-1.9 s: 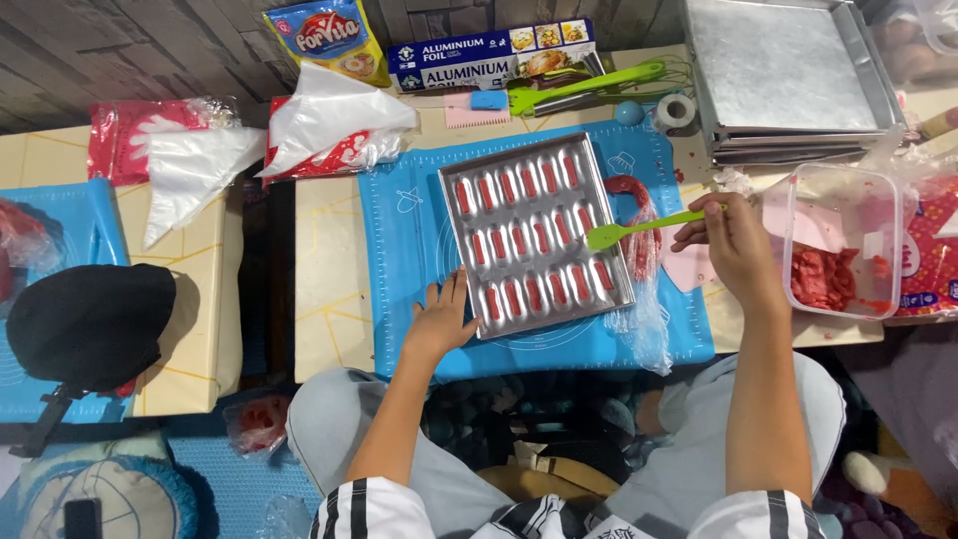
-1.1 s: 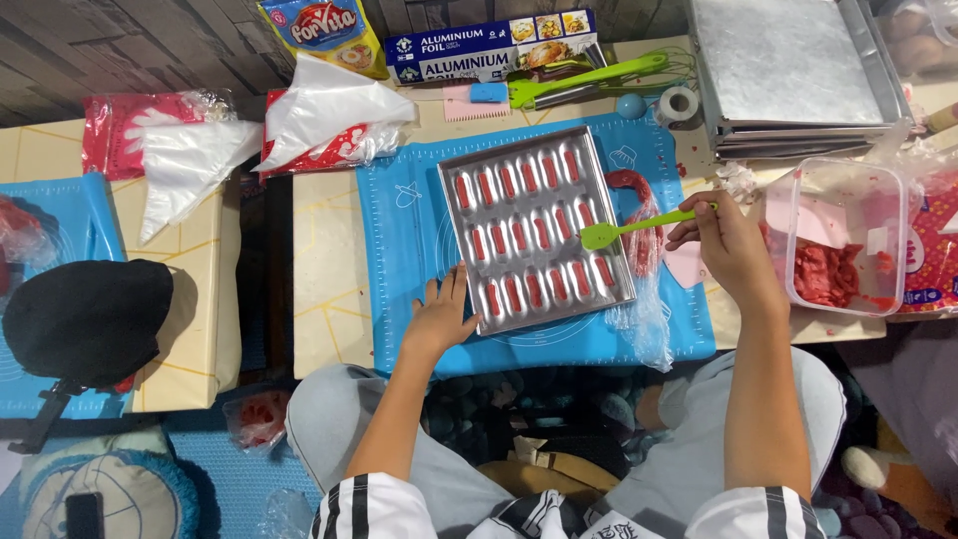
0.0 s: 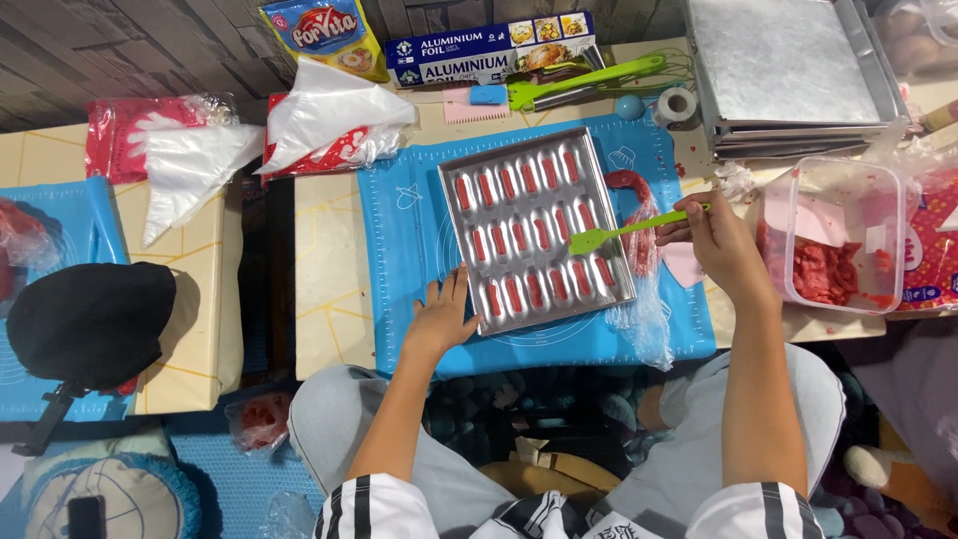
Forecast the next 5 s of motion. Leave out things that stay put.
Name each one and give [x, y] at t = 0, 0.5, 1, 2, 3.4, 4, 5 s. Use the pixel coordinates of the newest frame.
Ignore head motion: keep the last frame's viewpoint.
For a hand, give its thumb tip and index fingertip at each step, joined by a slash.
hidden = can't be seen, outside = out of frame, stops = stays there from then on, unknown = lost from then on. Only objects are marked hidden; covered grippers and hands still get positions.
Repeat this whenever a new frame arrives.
small green silicone spatula: [635, 226] [726, 193] [724, 187] [705, 199] [722, 218] [730, 215] [705, 222]
right hand: [691, 201]/[675, 203] [792, 193]/[779, 189] [754, 213]/[743, 192] [717, 219]/[714, 205] [727, 232]/[731, 218] [748, 225]/[747, 207] [719, 223]/[723, 214]

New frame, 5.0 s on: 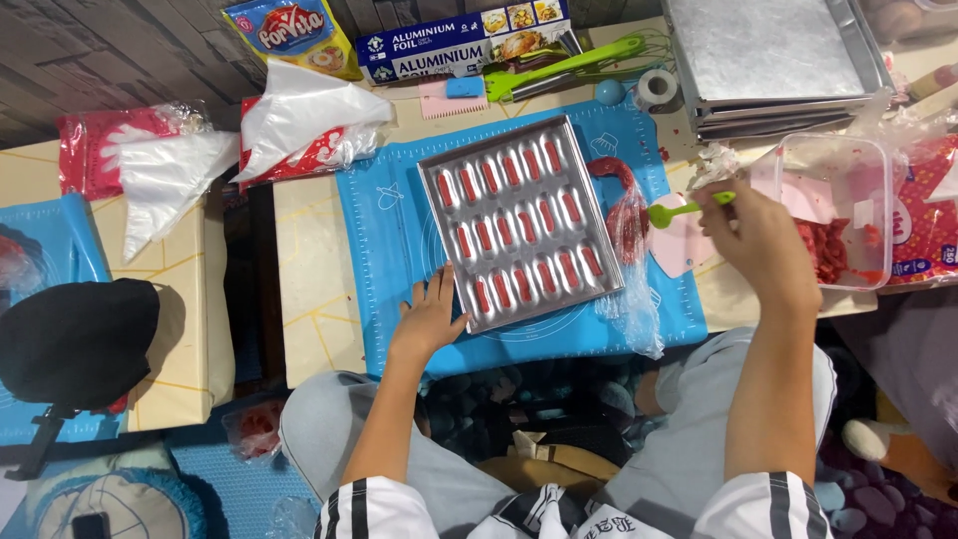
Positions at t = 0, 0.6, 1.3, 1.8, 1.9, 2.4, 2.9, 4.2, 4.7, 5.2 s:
small green silicone spatula: [689, 208] [666, 191] [591, 214] [586, 217] [588, 214] [584, 212] [597, 212] [577, 234] [594, 228] [621, 218]
right hand: [702, 208]/[706, 198] [693, 203]/[698, 199] [626, 226]/[614, 210] [623, 231]/[609, 218] [626, 228]/[609, 213] [618, 225]/[606, 212] [631, 210]/[619, 203] [618, 224]/[604, 220] [640, 213]/[627, 207] [661, 204]/[654, 206]

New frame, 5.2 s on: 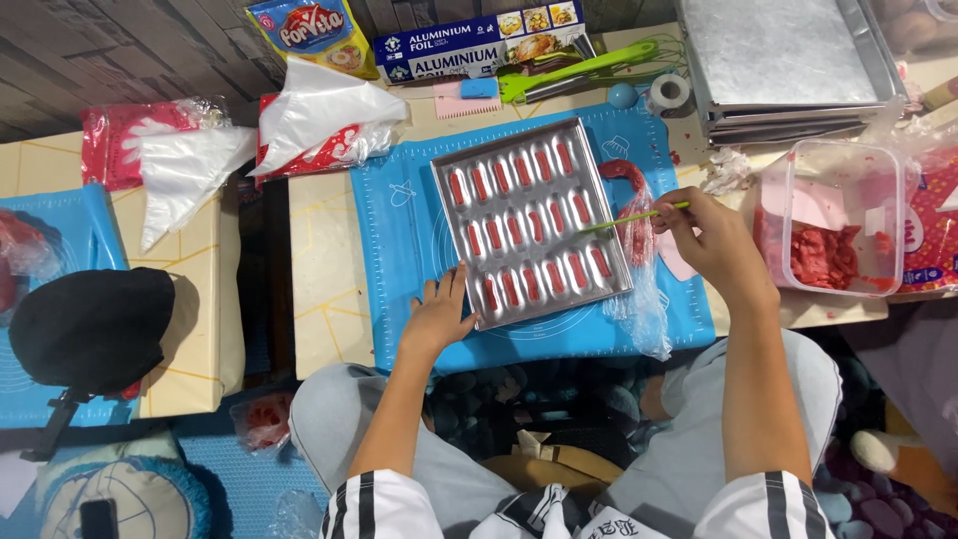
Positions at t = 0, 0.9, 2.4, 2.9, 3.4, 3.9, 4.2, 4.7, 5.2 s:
small green silicone spatula: [630, 219] [585, 271] [579, 295] [613, 281] [641, 276] [659, 271] [674, 278] [749, 293] [749, 288]
metal mold tray with red batter: [531, 225] [531, 225] [531, 225] [531, 225] [531, 225] [531, 225] [531, 225] [528, 230] [479, 232]
left hand: [477, 314]/[461, 265] [486, 340]/[460, 279] [502, 336]/[469, 293] [504, 338]/[471, 294] [503, 338]/[470, 292] [503, 336]/[470, 291] [490, 322]/[467, 292] [467, 282]/[458, 273] [396, 258]/[396, 252]
right hand: [670, 206]/[663, 208] [660, 278]/[637, 266] [607, 284]/[606, 279] [634, 270]/[634, 265] [662, 267]/[662, 260] [686, 255]/[684, 251] [709, 264]/[703, 263] [852, 291]/[833, 287] [856, 289]/[832, 285]

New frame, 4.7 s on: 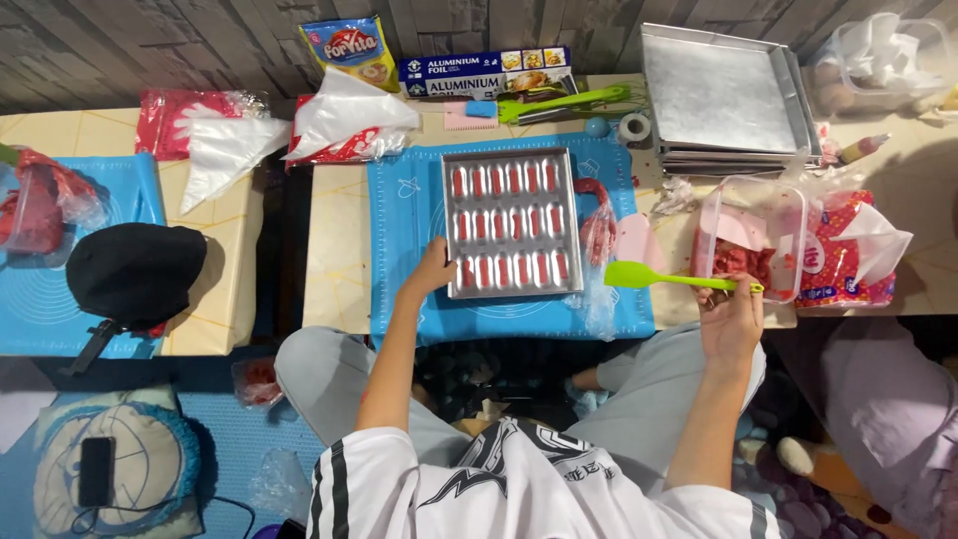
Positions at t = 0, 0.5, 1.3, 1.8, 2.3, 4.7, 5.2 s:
small green silicone spatula: [678, 280] [676, 273] [657, 266] [662, 270] [662, 268] [664, 269] [687, 257]
metal mold tray with red batter: [510, 223] [468, 215] [369, 230] [359, 223] stops
left hand: [454, 263]/[447, 254] [397, 229]/[397, 225] [304, 264]/[311, 263] [300, 264]/[304, 257] [307, 272]/[302, 261] unknown
right hand: [751, 279]/[739, 277] [754, 278]/[738, 275] [736, 270]/[726, 267] [738, 275]/[727, 271] [739, 273]/[728, 269] [741, 270]/[724, 268] [736, 277]/[719, 277]

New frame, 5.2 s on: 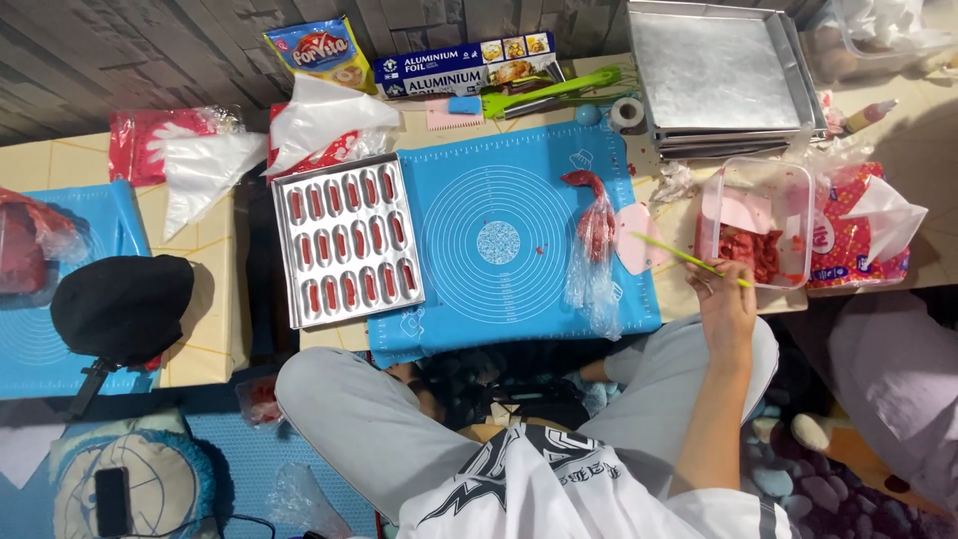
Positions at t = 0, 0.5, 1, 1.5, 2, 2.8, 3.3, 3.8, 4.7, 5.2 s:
small green silicone spatula: [689, 259] [661, 245] stops
plain metal baking tray: [718, 70] [718, 70] [718, 70] [708, 71] [716, 72] [504, 231] [511, 236] stops
right hand: [740, 269]/[722, 270] [654, 285]/[662, 278] [653, 198]/[651, 196] [661, 118]/[643, 124] [675, 116]/[662, 123] [586, 295]/[573, 282] [577, 295]/[579, 278] [600, 301]/[593, 283] [662, 203]/[667, 169] [805, 277]/[811, 270]

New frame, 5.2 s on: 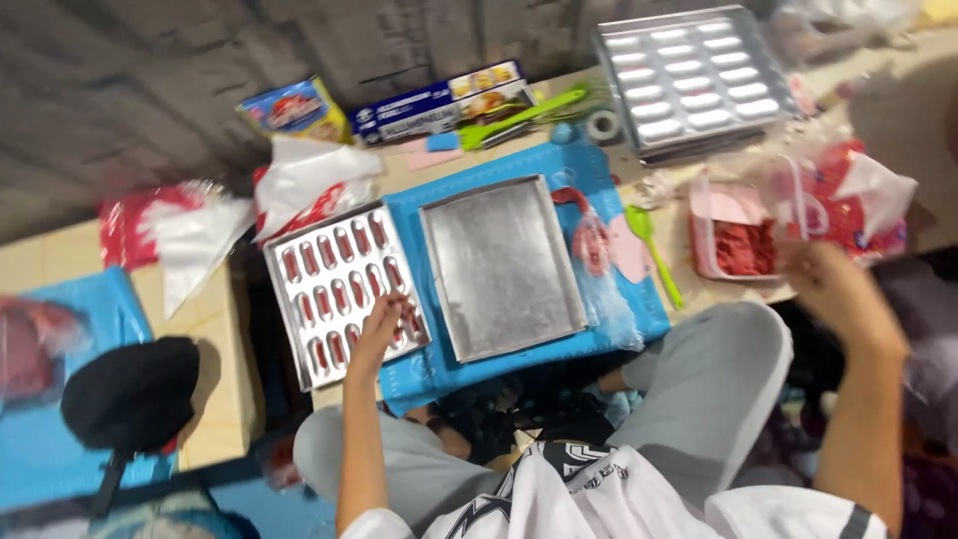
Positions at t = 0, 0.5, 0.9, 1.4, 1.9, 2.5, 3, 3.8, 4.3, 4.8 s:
white tissue: [877, 190] [877, 190] [787, 154] [459, 251] [438, 271] [467, 229] [451, 228] [471, 317] [498, 316] [485, 292]
left hand: [397, 306]/[406, 297] [414, 347]/[424, 337] [435, 374]/[436, 363] [446, 374]/[449, 352] [443, 369]/[450, 354] [453, 372]/[449, 357] [452, 368]/[445, 360] [452, 373]/[444, 364] stops
right hand: [793, 276]/[797, 268] [878, 239]/[887, 218] [749, 207]/[744, 167] [419, 271]/[412, 258] [436, 317]/[435, 315] [443, 253]/[435, 227] [424, 244]/[412, 225] [469, 349]/[451, 348] [508, 344]/[489, 356] [481, 300]/[459, 310]

